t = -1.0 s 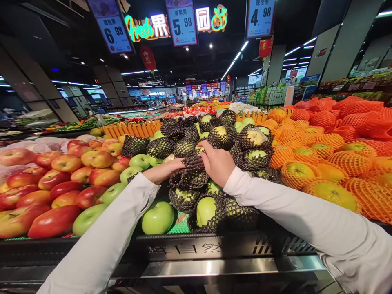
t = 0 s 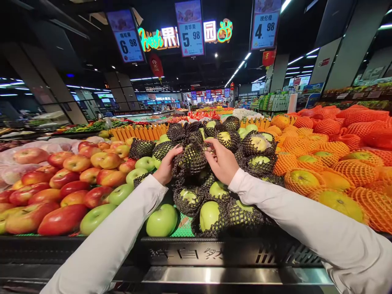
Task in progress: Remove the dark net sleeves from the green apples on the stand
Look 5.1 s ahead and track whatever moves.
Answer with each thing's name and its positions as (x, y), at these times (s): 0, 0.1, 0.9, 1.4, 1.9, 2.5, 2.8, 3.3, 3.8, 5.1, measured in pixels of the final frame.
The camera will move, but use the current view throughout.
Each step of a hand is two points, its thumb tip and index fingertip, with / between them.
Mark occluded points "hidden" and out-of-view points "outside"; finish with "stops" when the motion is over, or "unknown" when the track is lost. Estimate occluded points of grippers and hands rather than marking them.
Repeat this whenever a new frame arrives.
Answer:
green apple: (194, 159) (188, 155) (197, 158) (202, 156) (205, 156) (197, 156) (155, 132) (135, 143) (150, 140) (157, 139)
dark net sleeve: (192, 160) (186, 156) (194, 159) (199, 157) (199, 157) (193, 156) (154, 131) (133, 141) (150, 140) (156, 139)
right hand: (207, 152)/(202, 143) (207, 151)/(202, 141) (202, 168)/(197, 145) (200, 167)/(203, 144) (200, 166)/(207, 144) (202, 157)/(211, 131) (194, 162)/(209, 128) (189, 170)/(200, 132) (188, 173)/(195, 137) (195, 166)/(188, 152)

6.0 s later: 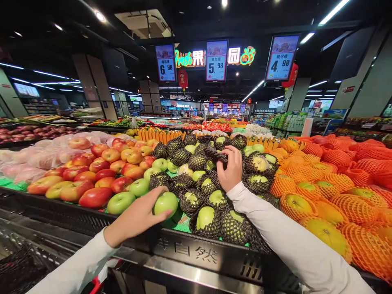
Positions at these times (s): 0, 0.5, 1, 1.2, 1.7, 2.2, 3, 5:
green apple: (165, 205) (202, 156) (193, 166) (195, 168) (196, 179) (193, 180) stops
dark net sleeve: (216, 155) (221, 154) (220, 159) (225, 157) (220, 157) (208, 160) (195, 156) (194, 177)
left hand: (170, 208)/(168, 193) (208, 164)/(202, 148) (199, 173)/(196, 157) (201, 177)/(201, 161) (203, 190)/(200, 174) (202, 166)/(204, 150) (194, 157)/(191, 155) (198, 169)/(190, 173)
right hand: (221, 160)/(219, 156) (218, 160)/(222, 165) (221, 162)/(227, 163) (221, 161)/(225, 149) (228, 158)/(226, 143) (207, 167)/(210, 147) (200, 171)/(210, 165) (203, 177)/(204, 175)

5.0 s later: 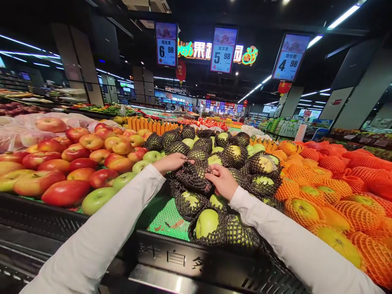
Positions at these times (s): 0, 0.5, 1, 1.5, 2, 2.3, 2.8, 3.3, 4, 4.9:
green apple: (195, 180) (197, 180) (196, 189) (197, 190) (201, 164) (207, 164) (208, 168) (216, 159) (194, 147) (161, 204)
dark net sleeve: (194, 174) (197, 178) (198, 185) (197, 186) (201, 163) (207, 163) (206, 167) (214, 159) (192, 147) (161, 204)
left hand: (199, 166)/(189, 169) (203, 167)/(202, 171) (202, 170)/(210, 163) (204, 177)/(212, 174) (202, 147)/(206, 152) (203, 148)/(206, 158) (204, 157)/(206, 160) (200, 164)/(210, 143) (200, 161)/(184, 132) (165, 218)/(160, 190)
right hand: (205, 174)/(206, 173) (211, 178)/(206, 173) (217, 158)/(216, 164) (208, 161)/(211, 168) (194, 180)/(210, 153) (203, 176)/(214, 154) (199, 179)/(211, 156) (209, 168)/(222, 148) (201, 172)/(224, 139) (202, 173)/(214, 145)

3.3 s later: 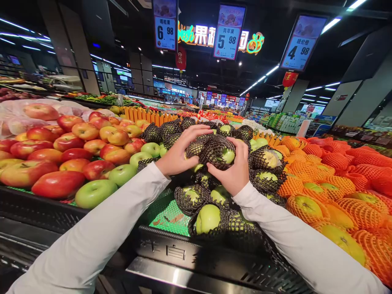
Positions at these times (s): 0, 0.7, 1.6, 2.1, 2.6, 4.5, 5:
green apple: (220, 153) (195, 139) (160, 198) (157, 199) (163, 202) stops
dark net sleeve: (217, 152) (193, 139) (160, 198) (157, 200) (162, 204) stops
green apple: (96, 194) (96, 194) (96, 194) (96, 194) (97, 192) (197, 172) (197, 171)
left hand: (202, 157)/(213, 135) (201, 154)/(185, 122) (165, 212)/(159, 184) (155, 211)/(151, 187) (113, 183)/(105, 180) (202, 161)/(198, 159) (183, 139)/(182, 134)
right hand: (211, 162)/(227, 141) (203, 166)/(229, 131) (203, 167)/(218, 137) (202, 168)/(215, 137) (201, 168)/(213, 139) (227, 152)/(233, 140) (232, 151)/(237, 139)

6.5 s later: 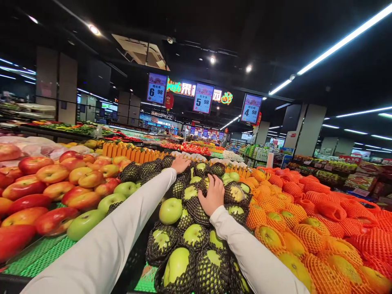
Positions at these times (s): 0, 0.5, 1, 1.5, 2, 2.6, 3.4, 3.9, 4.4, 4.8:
dark net sleeve: hidden hidden (181, 193) (181, 187) (184, 188) (186, 203) (173, 191) (173, 197) (172, 205) (171, 206)
right hand: (202, 190)/(208, 176) (201, 190)/(208, 176) (183, 199)/(184, 186) (186, 195)/(189, 193) (197, 193)/(201, 191) (194, 196)/(191, 186) (181, 200)/(194, 189) (186, 200)/(188, 190) (192, 214)/(185, 212) (183, 220)/(184, 208)

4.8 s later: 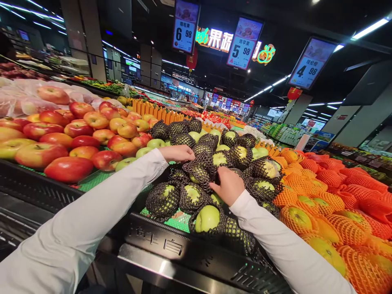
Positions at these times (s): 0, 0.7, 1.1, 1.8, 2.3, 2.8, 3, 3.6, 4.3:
green apple: (198, 173) (199, 173) (199, 174) (203, 175) (214, 163) (219, 157) (219, 157) (222, 160) (212, 153)
dark net sleeve: (201, 167) (198, 172) (199, 172) (201, 174) (213, 163) (217, 156) (217, 156) (220, 158) (209, 154)
left hand: (197, 163)/(188, 161) (197, 164)/(186, 163) (190, 163)/(186, 164) (201, 163)/(196, 166) (210, 145)/(203, 151) (210, 151)/(202, 147) (209, 150)/(202, 145) (208, 166)/(223, 141) (212, 167)/(213, 138)
right hand: (212, 182)/(214, 172) (209, 175)/(205, 167) (215, 173)/(207, 172) (208, 179)/(209, 165) (212, 173)/(220, 161) (215, 168)/(225, 159) (215, 167)/(227, 157) (214, 169)/(227, 156) (220, 159)/(225, 168)

